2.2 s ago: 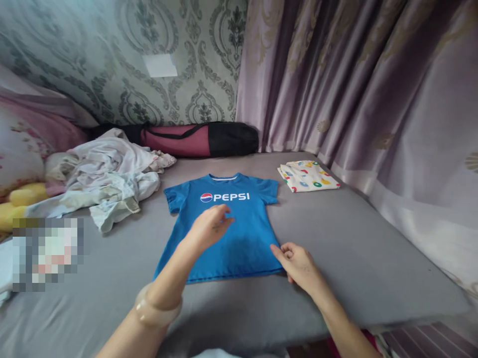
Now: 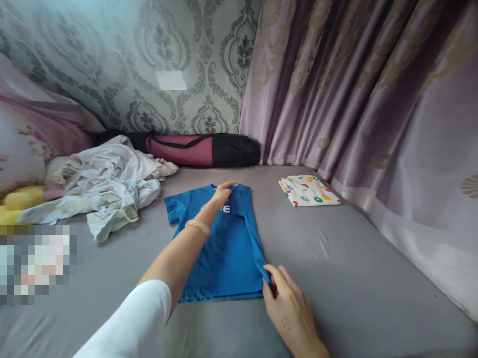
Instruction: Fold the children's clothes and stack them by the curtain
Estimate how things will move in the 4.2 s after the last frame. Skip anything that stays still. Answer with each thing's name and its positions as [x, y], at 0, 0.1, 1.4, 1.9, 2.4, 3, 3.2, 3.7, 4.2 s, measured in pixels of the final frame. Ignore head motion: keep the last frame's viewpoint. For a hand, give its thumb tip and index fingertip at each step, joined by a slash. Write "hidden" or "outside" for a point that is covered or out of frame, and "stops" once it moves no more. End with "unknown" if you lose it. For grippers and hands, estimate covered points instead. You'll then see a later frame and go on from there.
left hand: [234, 192]/[236, 183] [234, 193]/[236, 188] [234, 197]/[230, 191] [240, 211]/[232, 196] [244, 231]/[248, 226] [265, 339]/[268, 287] [262, 340]/[269, 291] [262, 349]/[270, 298] [200, 273]/[209, 264]
right hand: [270, 280]/[264, 270] [268, 283]/[261, 271] [268, 297]/[251, 295] [267, 295]/[250, 294] [287, 246]/[276, 238] [236, 209]/[241, 200] [235, 199]/[242, 193] [232, 199]/[239, 191] unknown

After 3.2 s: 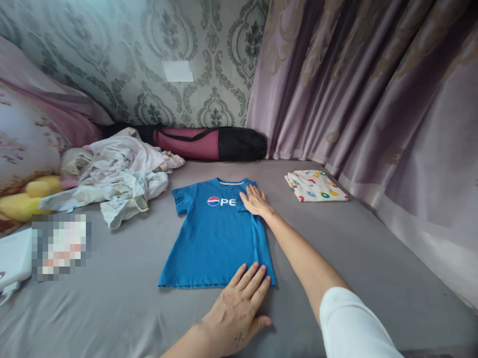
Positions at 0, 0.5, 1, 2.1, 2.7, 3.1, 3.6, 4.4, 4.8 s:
blue Pepsi T-shirt: [218, 232] [218, 232] [218, 232] [222, 220] [214, 233] [225, 231] [231, 232] stops
left hand: [268, 325]/[275, 281] [267, 333]/[276, 287] [209, 260]/[217, 253] [173, 249]/[175, 247] [178, 253]/[176, 251] [191, 258]/[196, 251] [201, 263]/[209, 253] [205, 263]/[214, 250] [216, 266]/[215, 253]

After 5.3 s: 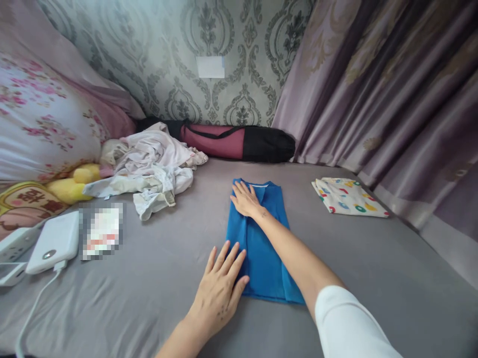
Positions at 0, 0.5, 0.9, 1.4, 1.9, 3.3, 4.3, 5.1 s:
left hand: [243, 278]/[246, 253] [244, 283]/[249, 256] [238, 281]/[243, 255] [236, 276]/[244, 261] [246, 275]/[251, 267] [281, 317]/[295, 300] [223, 292]/[232, 288] [218, 286]/[233, 277]
right hand: [232, 196]/[233, 186] [228, 195]/[234, 186] [238, 190]/[240, 182] [265, 220]/[266, 207] [286, 258]/[287, 263] [284, 260]/[275, 242] [310, 296]/[293, 288] [322, 297]/[303, 280]

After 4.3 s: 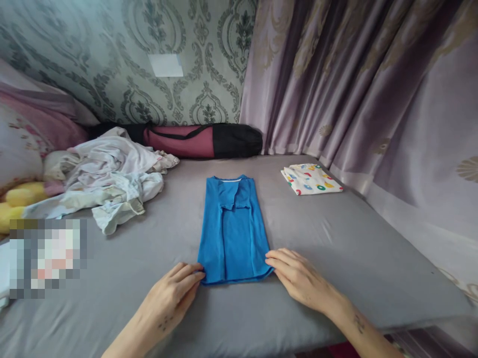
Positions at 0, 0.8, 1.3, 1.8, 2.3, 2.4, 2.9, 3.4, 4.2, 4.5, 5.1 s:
blue Pepsi T-shirt: [233, 229] [234, 228] [234, 217] [233, 208] [232, 200] stops
left hand: [198, 284]/[209, 278] [191, 278]/[204, 266] [208, 232]/[211, 227] [214, 192]/[213, 193] [212, 180]/[213, 179] [212, 180]/[213, 178] [209, 185]/[208, 179] [208, 183]/[203, 182] [211, 204]/[206, 212] [210, 207]/[205, 213] [205, 213]/[207, 210]
right hand: [279, 268]/[265, 265] [286, 265]/[270, 255] [277, 231]/[267, 230] [257, 193]/[255, 196] [253, 179]/[249, 176] [252, 178]/[248, 175] [253, 183]/[251, 178] [255, 182]/[254, 182] [258, 208]/[260, 211] [258, 208]/[260, 208] [260, 211]/[253, 208]

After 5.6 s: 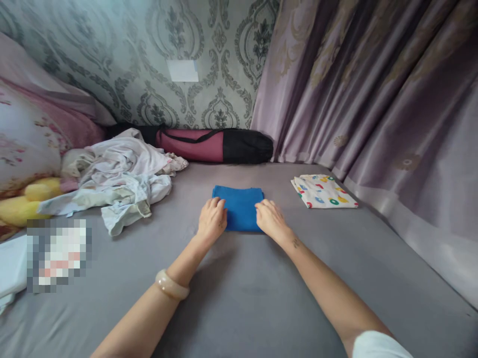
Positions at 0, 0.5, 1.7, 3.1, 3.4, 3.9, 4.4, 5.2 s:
blue Pepsi T-shirt: [240, 209] [238, 209] [238, 209] [236, 212] [235, 212] [239, 210] [266, 214] [326, 221]
left hand: [225, 209]/[226, 201] [234, 204]/[227, 194] [234, 202]/[219, 194] [219, 203]/[215, 207] [221, 199]/[215, 201] [225, 198]/[222, 199] [264, 204]/[258, 204] [303, 206]/[295, 196]
right hand: [260, 210]/[254, 208] [238, 205]/[239, 196] [251, 202]/[256, 195] [258, 208]/[262, 214] [257, 210]/[260, 212] [260, 206]/[261, 210] [273, 202]/[268, 201] [354, 215]/[342, 203]

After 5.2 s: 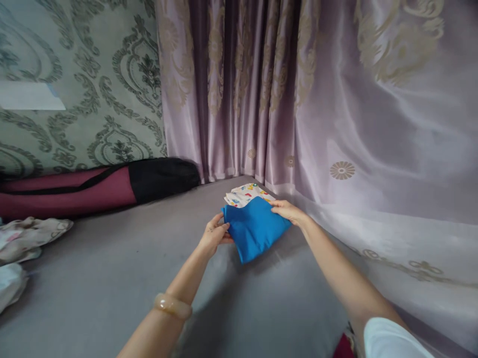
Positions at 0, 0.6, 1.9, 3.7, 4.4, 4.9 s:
blue Pepsi T-shirt: [255, 227] [250, 202] [251, 196] hidden [253, 198] [253, 197]
left hand: [232, 223]/[226, 214] [231, 201]/[227, 193] [183, 257]/[181, 250] [182, 254]/[182, 249] stops
right hand: [271, 212]/[262, 205] [266, 190]/[259, 186] [244, 207]/[242, 206] unknown

